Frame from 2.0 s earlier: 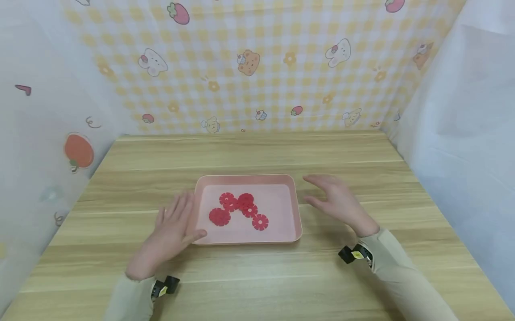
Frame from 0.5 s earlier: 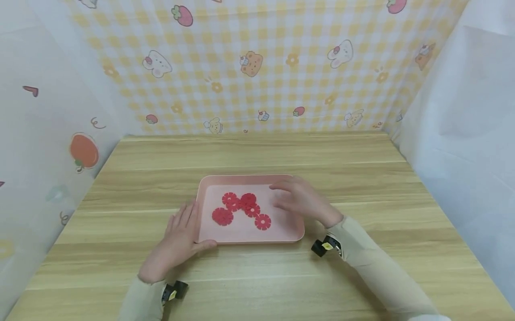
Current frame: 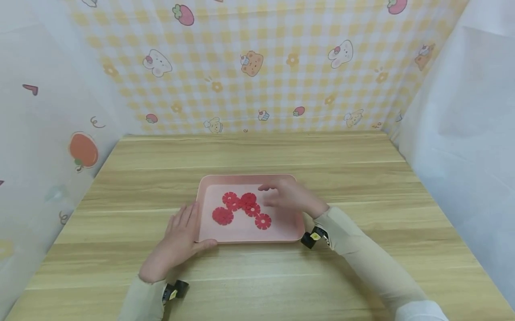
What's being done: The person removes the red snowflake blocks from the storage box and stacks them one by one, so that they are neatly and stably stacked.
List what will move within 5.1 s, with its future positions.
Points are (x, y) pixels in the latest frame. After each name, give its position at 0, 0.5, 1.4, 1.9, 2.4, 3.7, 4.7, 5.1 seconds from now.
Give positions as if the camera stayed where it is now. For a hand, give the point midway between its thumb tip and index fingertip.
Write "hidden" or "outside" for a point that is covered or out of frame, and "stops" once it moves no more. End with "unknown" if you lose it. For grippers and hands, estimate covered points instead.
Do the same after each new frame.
red snowflake block: (249, 199) (249, 199) (248, 198) (250, 194) (256, 190) (311, 182) (315, 194) (315, 194)
right hand: (258, 198) (248, 198) (244, 202) (245, 202) (250, 195) (306, 184) (312, 196) (312, 195)

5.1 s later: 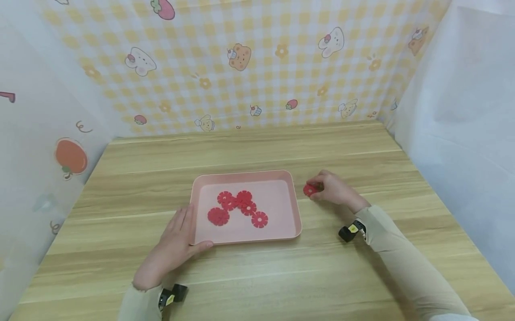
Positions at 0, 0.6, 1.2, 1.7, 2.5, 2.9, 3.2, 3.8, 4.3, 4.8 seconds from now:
red snowflake block: (245, 197) (245, 197) (245, 197) (245, 197) (245, 197) (245, 197) (243, 198) (245, 196) (252, 190) (266, 184)
right hand: (308, 191) (301, 189) (286, 185) (266, 187) (245, 197) (239, 198) (239, 201) (241, 200) (247, 196) (261, 188)

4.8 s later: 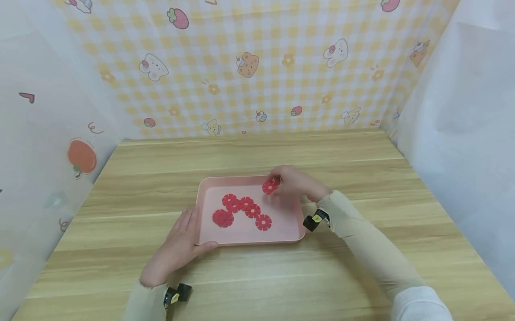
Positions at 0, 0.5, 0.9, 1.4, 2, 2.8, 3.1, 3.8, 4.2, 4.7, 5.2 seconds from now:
red snowflake block: (270, 186) (293, 182) (306, 184) (314, 192) stops
right hand: (266, 191) (290, 185) (304, 188) (313, 194) (313, 196) (294, 189) (282, 186) (258, 194) (247, 201) (241, 206) (242, 207)

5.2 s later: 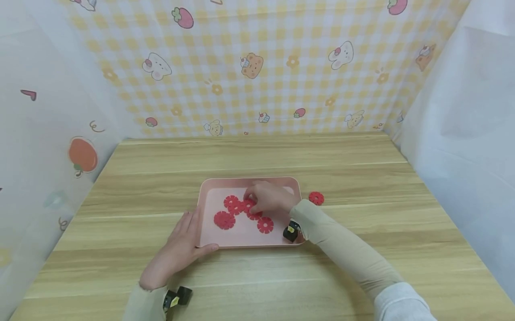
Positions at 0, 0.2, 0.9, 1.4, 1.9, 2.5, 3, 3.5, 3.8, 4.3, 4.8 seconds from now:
red snowflake block: (249, 206) (248, 207) (249, 207) (253, 203) (262, 199) (280, 194) (303, 190) (318, 195) stops
right hand: (244, 209) (244, 210) (244, 212) (246, 209) (257, 203) (275, 197) (299, 193) (316, 198) (314, 199) (314, 196) (307, 195)

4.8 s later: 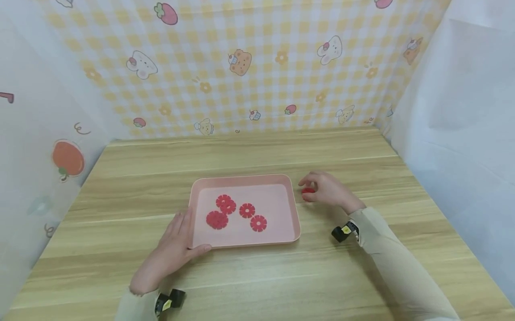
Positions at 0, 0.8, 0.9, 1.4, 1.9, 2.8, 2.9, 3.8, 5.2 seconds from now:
red snowflake block: (247, 210) (247, 210) (247, 210) (247, 210) (247, 210) (247, 210) (246, 210) (252, 198) (311, 188)
right hand: (299, 193) (278, 191) (275, 192) (258, 199) (245, 210) (242, 215) (243, 215) (249, 205) (308, 192)

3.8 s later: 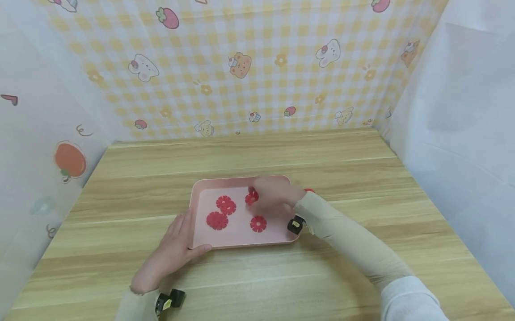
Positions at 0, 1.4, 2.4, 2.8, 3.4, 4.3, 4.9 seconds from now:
red snowflake block: (252, 199) (310, 189) (308, 193) stops
right hand: (249, 205) (307, 192) (301, 193) (291, 193) (263, 204) (251, 217) (254, 225)

